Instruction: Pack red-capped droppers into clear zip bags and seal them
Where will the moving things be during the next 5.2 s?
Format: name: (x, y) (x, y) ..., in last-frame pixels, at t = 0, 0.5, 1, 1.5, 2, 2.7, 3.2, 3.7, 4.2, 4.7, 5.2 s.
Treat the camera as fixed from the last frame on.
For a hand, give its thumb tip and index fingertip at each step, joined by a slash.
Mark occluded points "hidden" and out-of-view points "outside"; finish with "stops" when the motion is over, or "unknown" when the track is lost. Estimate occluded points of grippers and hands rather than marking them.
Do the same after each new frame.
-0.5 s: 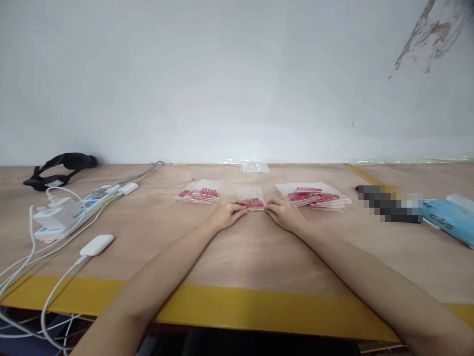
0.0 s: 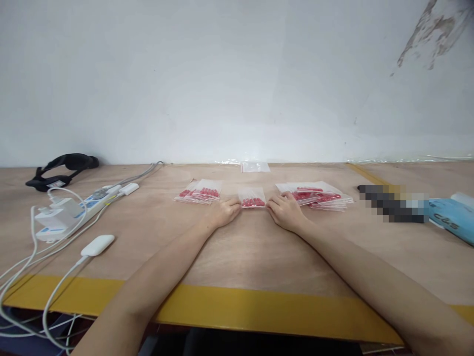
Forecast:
clear zip bag of red-capped droppers: (253, 198) (251, 196) (251, 194) (253, 198) (254, 198) (283, 188) stops
clear zip bag of red-capped droppers: (210, 188) (210, 188) (210, 188) (210, 188) (210, 188) (211, 189) (244, 197) (249, 197) (249, 197) (248, 195) (252, 196)
left hand: (241, 208)/(241, 210) (258, 210)/(260, 210) (262, 209)/(260, 209) (246, 207)/(242, 207) (243, 206)/(243, 207) (222, 200)/(216, 193) (249, 212)/(252, 202) (242, 211)/(244, 209) (244, 210)/(246, 208) (255, 210)/(255, 210) (242, 204)/(240, 207)
right hand: (269, 205)/(269, 208) (264, 208)/(266, 209) (265, 207)/(266, 209) (268, 206)/(269, 208) (268, 207)/(268, 207) (289, 195)/(295, 197) (263, 212)/(261, 209) (262, 209)/(264, 209) (263, 207)/(263, 209) (260, 207)/(258, 208) (269, 203)/(268, 206)

